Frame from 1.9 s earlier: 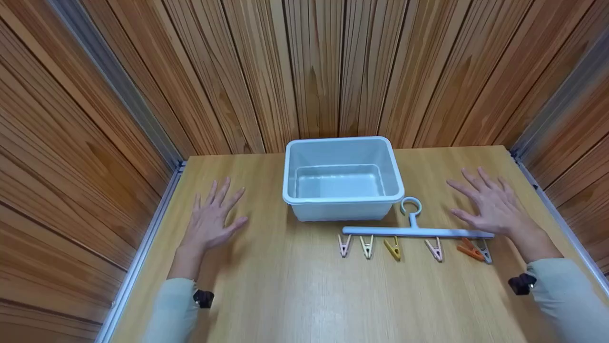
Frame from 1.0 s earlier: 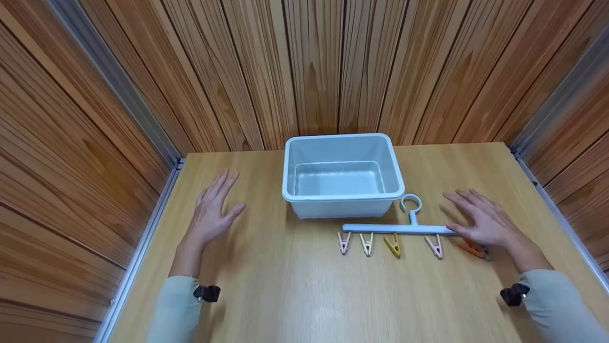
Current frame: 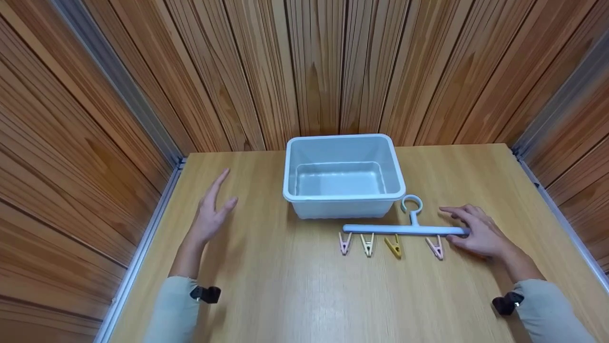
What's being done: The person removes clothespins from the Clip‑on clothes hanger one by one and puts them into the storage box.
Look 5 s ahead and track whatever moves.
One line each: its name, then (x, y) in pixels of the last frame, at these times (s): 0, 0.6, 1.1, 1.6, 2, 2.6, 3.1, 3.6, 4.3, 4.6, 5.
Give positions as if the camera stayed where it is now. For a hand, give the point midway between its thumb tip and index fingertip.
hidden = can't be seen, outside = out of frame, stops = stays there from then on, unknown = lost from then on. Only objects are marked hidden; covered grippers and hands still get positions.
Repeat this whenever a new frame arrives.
light blue clip-on clothes hanger: (416, 230) (416, 230) (416, 229) (419, 224) (425, 219) (428, 218) (426, 214) (420, 208) (405, 198) (397, 194) (394, 194)
pink clothespin: (344, 245) (344, 245) (345, 242) (346, 239) (349, 233) (349, 231) (345, 225) (336, 222) (326, 209) (316, 198) (312, 197)
cream clothespin: (367, 247) (367, 247) (367, 245) (369, 241) (374, 236) (376, 234) (372, 231) (366, 227) (350, 214) (341, 205) (340, 205)
left hand: (237, 183) (241, 188) (243, 190) (242, 191) (238, 188) (238, 180) (244, 180) (254, 178) (263, 176) (270, 175) (286, 179)
right hand: (447, 224) (453, 234) (452, 232) (455, 228) (462, 225) (466, 223) (465, 222) (459, 216) (443, 208) (434, 205) (430, 205)

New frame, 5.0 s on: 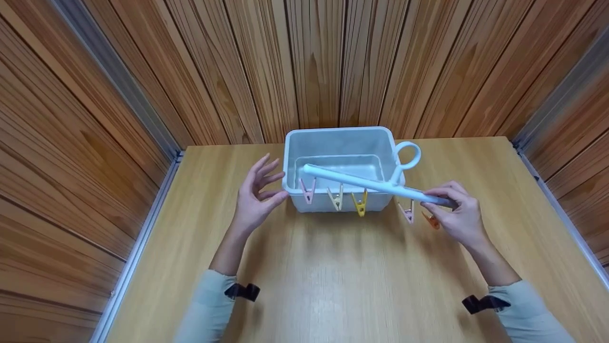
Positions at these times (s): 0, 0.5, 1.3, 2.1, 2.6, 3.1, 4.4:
light blue clip-on clothes hanger: (391, 189) (383, 189) (377, 191) (364, 192) (364, 193) (369, 183) (373, 181)
pink clothespin: (308, 192) (304, 192) (294, 193) (279, 190) (281, 191) (282, 179) (286, 174)
cream clothespin: (337, 199) (328, 200) (321, 201) (304, 198) (306, 200) (309, 189) (311, 183)
left hand: (283, 174) (293, 177) (299, 181) (282, 176) (283, 176) (282, 174) (292, 167)
right hand: (428, 200) (422, 200) (414, 202) (411, 212) (412, 209) (419, 202) (420, 200)

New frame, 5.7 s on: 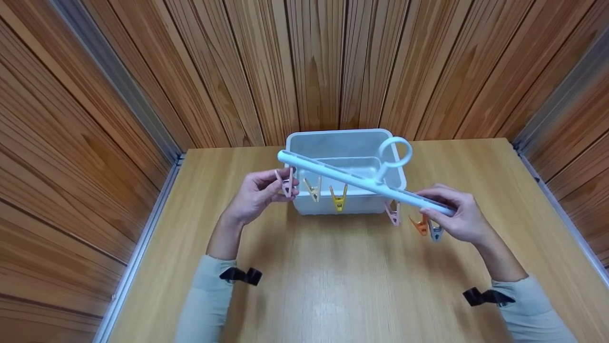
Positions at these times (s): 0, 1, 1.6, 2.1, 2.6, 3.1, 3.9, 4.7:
light blue clip-on clothes hanger: (376, 186) (375, 189) (378, 192) (376, 190) (375, 190) (376, 190) (380, 192) (400, 179)
cream clothespin: (314, 191) (314, 194) (316, 196) (315, 193) (314, 191) (314, 192) (319, 198) (339, 176)
right hand: (423, 204) (422, 210) (425, 209) (423, 209) (422, 209) (423, 208) (429, 208) (446, 204)

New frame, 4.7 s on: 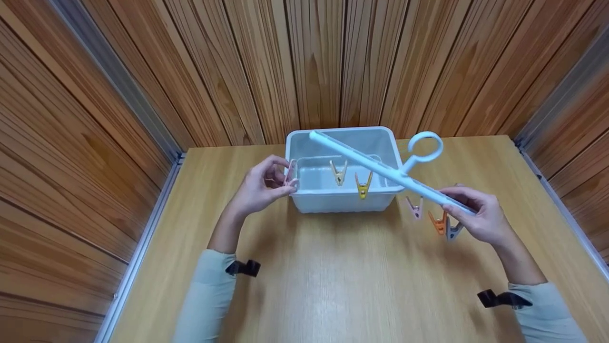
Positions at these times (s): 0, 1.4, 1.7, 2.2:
light blue clip-on clothes hanger: (401, 176) (426, 167) stops
pink clothespin: (290, 175) (305, 148) (307, 142) (312, 140)
cream clothespin: (340, 174) (366, 157) stops
left hand: (297, 179) (313, 152) (314, 146) (319, 144)
right hand: (447, 201) (471, 196) stops

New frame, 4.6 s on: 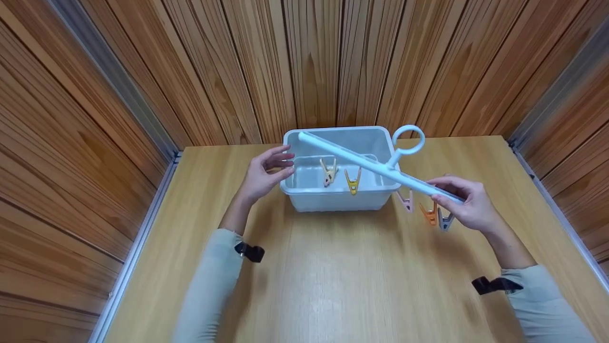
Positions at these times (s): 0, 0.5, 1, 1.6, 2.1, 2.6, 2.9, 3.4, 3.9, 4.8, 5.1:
light blue clip-on clothes hanger: (387, 171) (379, 171) (376, 171) (371, 172) (371, 172) (368, 173) stops
cream clothespin: (329, 171) (323, 174) (317, 170) (313, 173) (313, 174) (309, 175) (309, 176) (308, 175) (309, 181) stops
left hand: (296, 158) (296, 158) (304, 163) (313, 166) (316, 169) (319, 174) (320, 174) (318, 173) (315, 174) (318, 175) (318, 180)
right hand: (435, 192) (427, 192) (422, 193) (418, 194) stops

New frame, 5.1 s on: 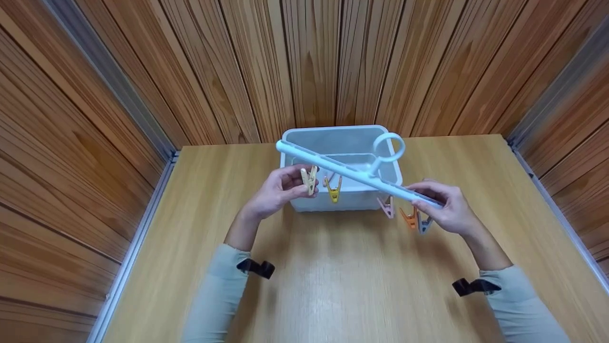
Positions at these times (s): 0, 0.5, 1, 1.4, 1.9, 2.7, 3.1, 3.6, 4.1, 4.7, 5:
light blue clip-on clothes hanger: (368, 177) (368, 178) (368, 179) (368, 178) (369, 174) (383, 168) (391, 165) (398, 168) stops
cream clothespin: (309, 182) (311, 182) (312, 180) (314, 178) (314, 173) (310, 168) (307, 161) (307, 154) (310, 146) stops
left hand: (318, 181) (318, 180) (320, 180) (319, 177) (318, 175) (315, 171) (313, 164) (313, 156) (315, 148) (319, 146) (320, 144)
right hand: (415, 197) (414, 197) (413, 196) (412, 197) (413, 197) (428, 193) (434, 192) (441, 194) stops

